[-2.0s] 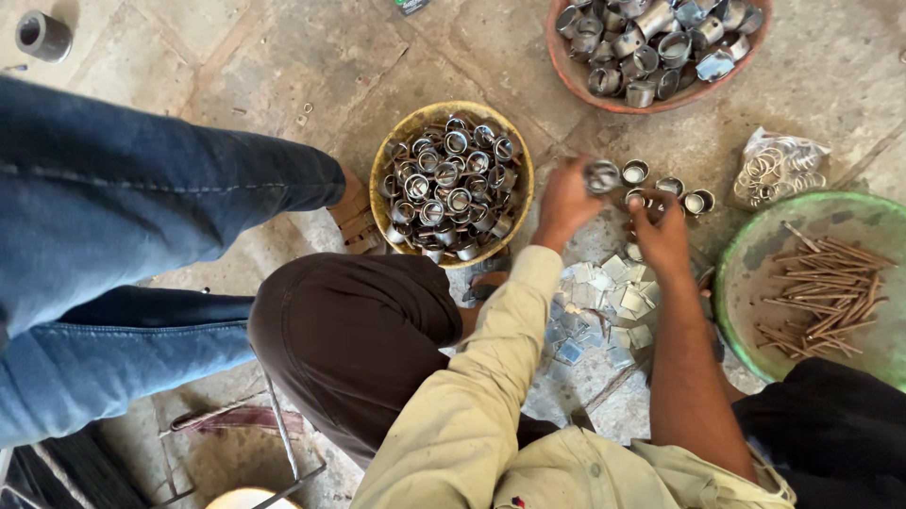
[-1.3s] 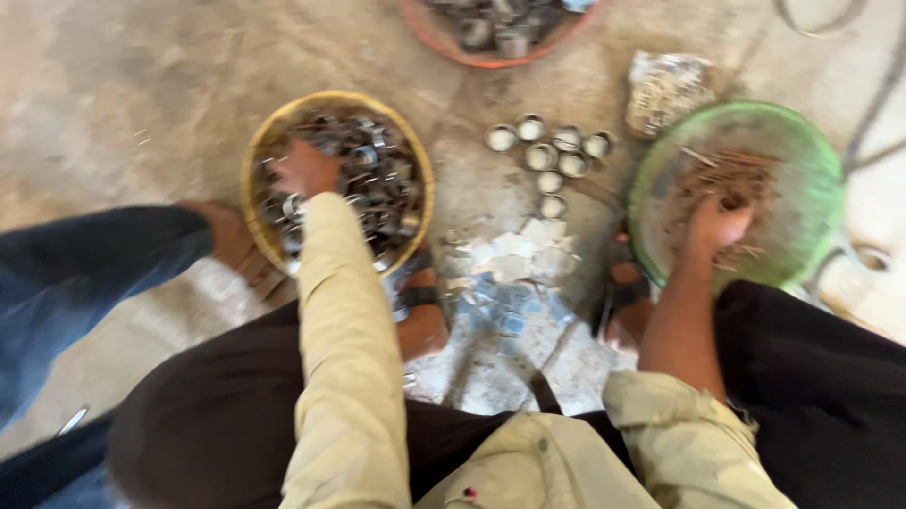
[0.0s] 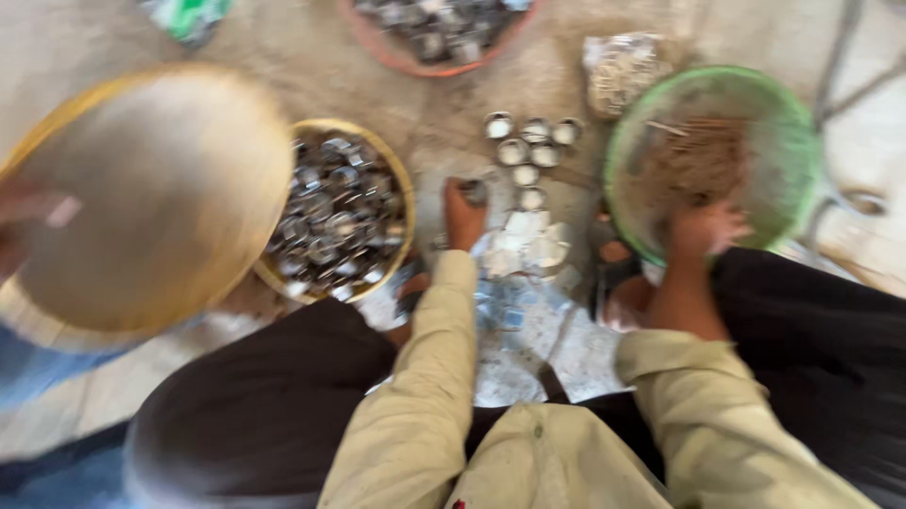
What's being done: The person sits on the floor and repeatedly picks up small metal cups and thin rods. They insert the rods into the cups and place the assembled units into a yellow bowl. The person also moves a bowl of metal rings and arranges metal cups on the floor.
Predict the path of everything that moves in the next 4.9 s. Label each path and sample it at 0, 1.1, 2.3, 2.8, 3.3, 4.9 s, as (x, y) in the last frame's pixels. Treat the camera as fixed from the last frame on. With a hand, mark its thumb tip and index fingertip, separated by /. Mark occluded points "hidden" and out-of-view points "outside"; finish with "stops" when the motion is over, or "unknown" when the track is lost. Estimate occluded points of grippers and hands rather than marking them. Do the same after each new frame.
small metal cup: (474, 192) (494, 254) (412, 156) (379, 170) (348, 158) (478, 155)
thin rusty rod: hidden hidden (473, 148) (434, 159) (406, 155) hidden
left hand: (486, 191)/(466, 180) (500, 264)/(493, 237) (440, 162)/(412, 126) (400, 170)/(362, 133) (391, 161)/(333, 124) (84, 187)/(62, 167)
right hand: (682, 193)/(738, 197) (778, 137)/(747, 140) (520, 131)/(522, 138) (455, 177)/(443, 164) (444, 176)/(433, 154) (490, 149)/(502, 142)

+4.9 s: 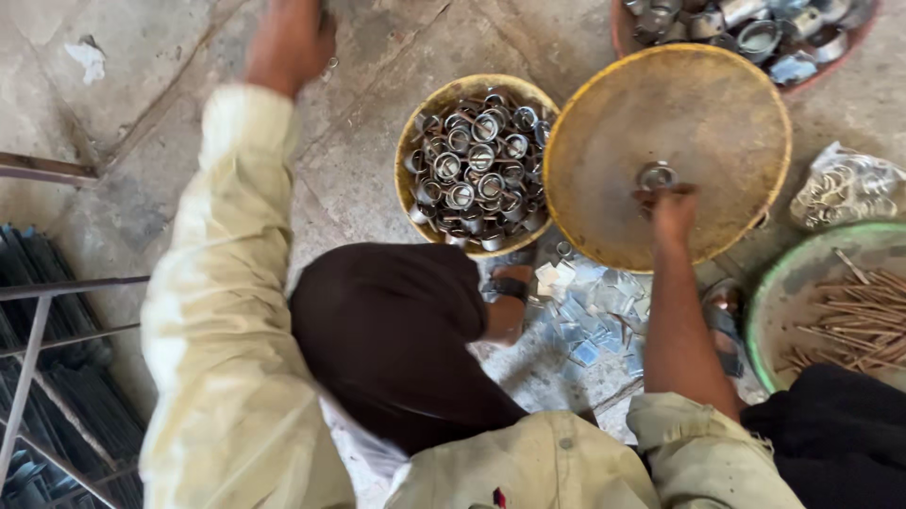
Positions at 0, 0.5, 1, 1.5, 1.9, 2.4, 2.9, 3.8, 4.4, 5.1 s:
yellow bowl full of metal cups: (478, 165) (467, 158) (462, 150) (403, 179) (340, 217) (347, 185) stops
wide yellow bowl: (667, 157) (602, 126) (602, 126) (544, 180) (543, 181) (474, 116) (482, 110) stops
small metal cup: (655, 180) (773, 178) (762, 175) (724, 161) (685, 175) (585, 151) (484, 169) (483, 146) stops
small metal cup: (650, 246) (650, 246) (650, 246) (650, 246) (650, 246) (650, 246) (650, 246) (650, 246) (640, 227) (650, 135)
left hand: (329, 21)/outside (439, 252)/(426, 230) (441, 231)/(433, 218) (354, 235)/(343, 219) (328, 290)/(315, 278) (448, 280)/(444, 272) (445, 250)/(446, 242) (601, 100)/(611, 82) (636, 236)/(647, 229) (675, 149)/(668, 125)
right hand: (662, 181)/(674, 180) (777, 170)/(787, 168) (761, 162)/(777, 158) (717, 159)/(723, 151) (691, 163)/(707, 158) (583, 147)/(586, 140) (489, 168)/(497, 162) (775, 291)/(815, 299) (759, 258)/(771, 268) (728, 190)/(730, 193)

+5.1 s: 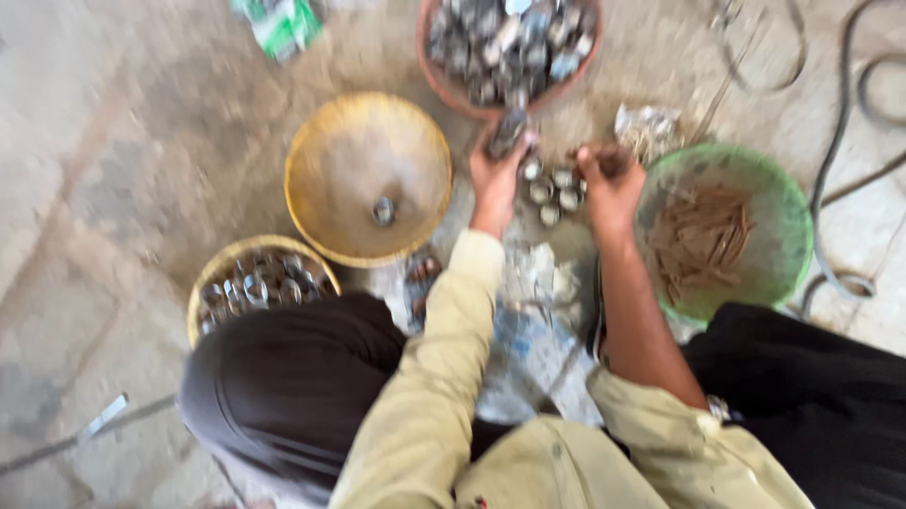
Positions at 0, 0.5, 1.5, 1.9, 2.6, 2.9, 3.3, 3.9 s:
small metal cup: (507, 134) (505, 102) (504, 105) (494, 109) (487, 142) (372, 197) (346, 214) (347, 216)
thin rusty rod: (583, 156) (589, 139) (524, 126) (515, 125) (493, 146) (450, 167) (403, 190) (348, 218)
left hand: (530, 136)/(516, 120) (526, 115)/(506, 82) (503, 128)/(498, 81) (510, 133)/(487, 81) (497, 157)/(477, 125) (379, 194)/(355, 190) (360, 214)/(337, 190) (533, 198)/(538, 188)
right hand: (584, 152)/(588, 155) (584, 130)/(584, 133) (540, 152)/(536, 144) (538, 141)/(531, 136) (508, 164)/(509, 160) (539, 185)/(541, 175) (714, 192)/(750, 186) (650, 232)/(664, 231)

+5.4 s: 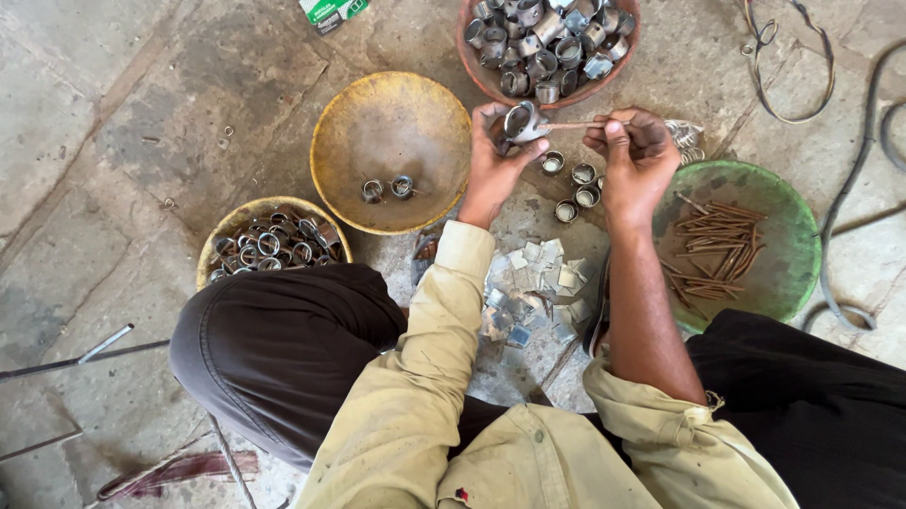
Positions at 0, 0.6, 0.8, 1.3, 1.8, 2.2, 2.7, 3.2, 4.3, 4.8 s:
small metal cup: (521, 123) (520, 122) (526, 116) (522, 115) (537, 139) (419, 165) (395, 183) (375, 199) stops
small metal cup: (565, 211) (565, 211) (565, 211) (565, 211) (565, 211) (565, 211) (565, 211) (584, 206) (527, 130) (556, 114)
thin rusty rod: (573, 126) (539, 131) (546, 133) (533, 125) (541, 140) (481, 162) (422, 184) (376, 201) stops
thin rusty rod: hidden hidden hidden hidden hidden hidden hidden hidden (589, 130) (568, 133)
left hand: (545, 142)/(510, 110) (546, 143)/(507, 100) (534, 138)/(515, 91) (538, 138)/(513, 92) (542, 159)/(529, 115) (439, 172)/(405, 152) (413, 166)/(375, 144) (574, 216)/(585, 202) (548, 146)/(523, 110) (541, 131)/(550, 94)
right hand: (614, 120)/(614, 115) (564, 147)/(568, 145) (562, 150)/(558, 146) (559, 148)/(554, 146) (548, 158)/(557, 158) (581, 176)/(584, 171) (734, 247)/(763, 254) (695, 227)/(703, 229) (624, 141)/(628, 138) (576, 159)/(575, 154)

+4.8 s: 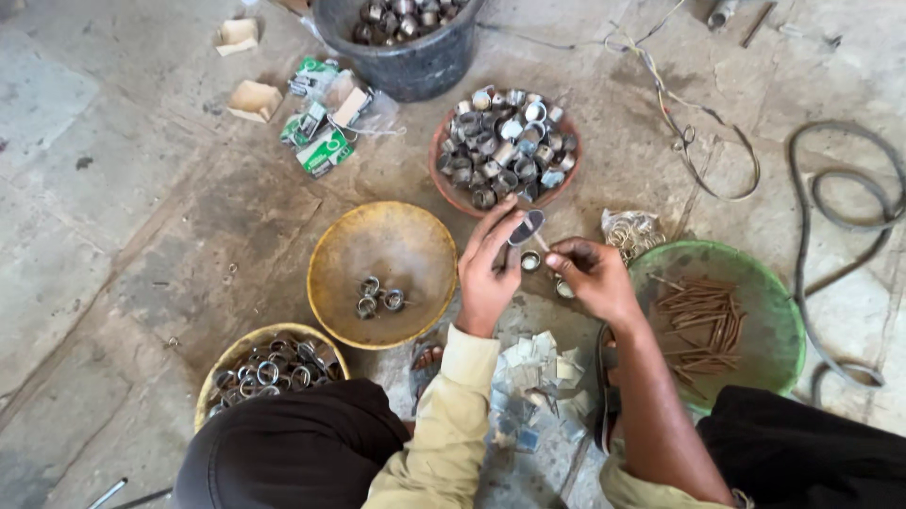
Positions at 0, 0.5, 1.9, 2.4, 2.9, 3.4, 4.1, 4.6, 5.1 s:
small metal cup: (524, 228) (507, 217) (455, 268) (402, 282) stops
small metal cup: (529, 262) (529, 262) (529, 262) (529, 262) (551, 267) (518, 256) (478, 232) (495, 236) (485, 235)
thin rusty rod: (539, 240) (524, 231) (455, 268) (428, 275) (403, 282) stops
thin rusty rod: hidden hidden hidden hidden hidden (673, 263) (510, 250) (513, 251) (504, 250)
left hand: (514, 242)/(515, 214) (520, 237)/(494, 199) (463, 271)/(446, 251) (418, 280)/(390, 256) (545, 286)/(555, 272) (529, 258)/(514, 257) (496, 248)/(473, 214) (494, 257)/(488, 216) (501, 254)/(479, 215)
right hand: (552, 259)/(551, 255) (549, 249)/(546, 248) (554, 273)/(559, 267) (697, 339)/(748, 344) (697, 360)/(713, 352) (673, 262)/(678, 257) (532, 264)/(530, 258) (531, 264)/(532, 264) (529, 267)/(526, 258)

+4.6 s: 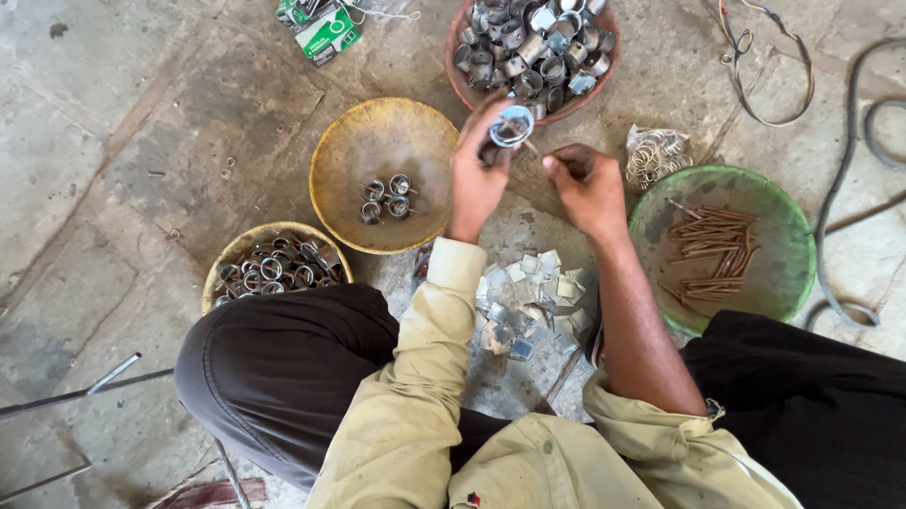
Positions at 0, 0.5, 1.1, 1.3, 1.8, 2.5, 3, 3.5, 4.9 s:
small metal cup: (511, 126) (500, 126) (530, 149) (504, 170) (440, 172) (426, 181) stops
small metal cup: (600, 193) (600, 193) (600, 193) (600, 193) (600, 193) (600, 193) (571, 202) (520, 148) (533, 115)
thin rusty rod: (529, 144) (519, 142) (532, 150) (509, 174) (468, 178) (427, 182) stops
thin rusty rod: hidden hidden hidden hidden hidden hidden hidden (612, 166) (550, 132)
left hand: (508, 149)/(506, 99) (516, 148)/(495, 101) (534, 167)/(526, 123) (518, 180)/(503, 151) (432, 176)/(437, 160) (561, 206)/(574, 191) (563, 220)/(571, 208) (514, 163)/(503, 147) (523, 135)/(525, 88)
right hand: (547, 160)/(548, 160) (545, 162)/(542, 152) (550, 158)/(560, 152) (537, 180)/(543, 173) (670, 198)/(677, 195) (678, 270)/(708, 273) (702, 271)/(734, 285) (608, 167)/(603, 164) (565, 152)/(567, 136)

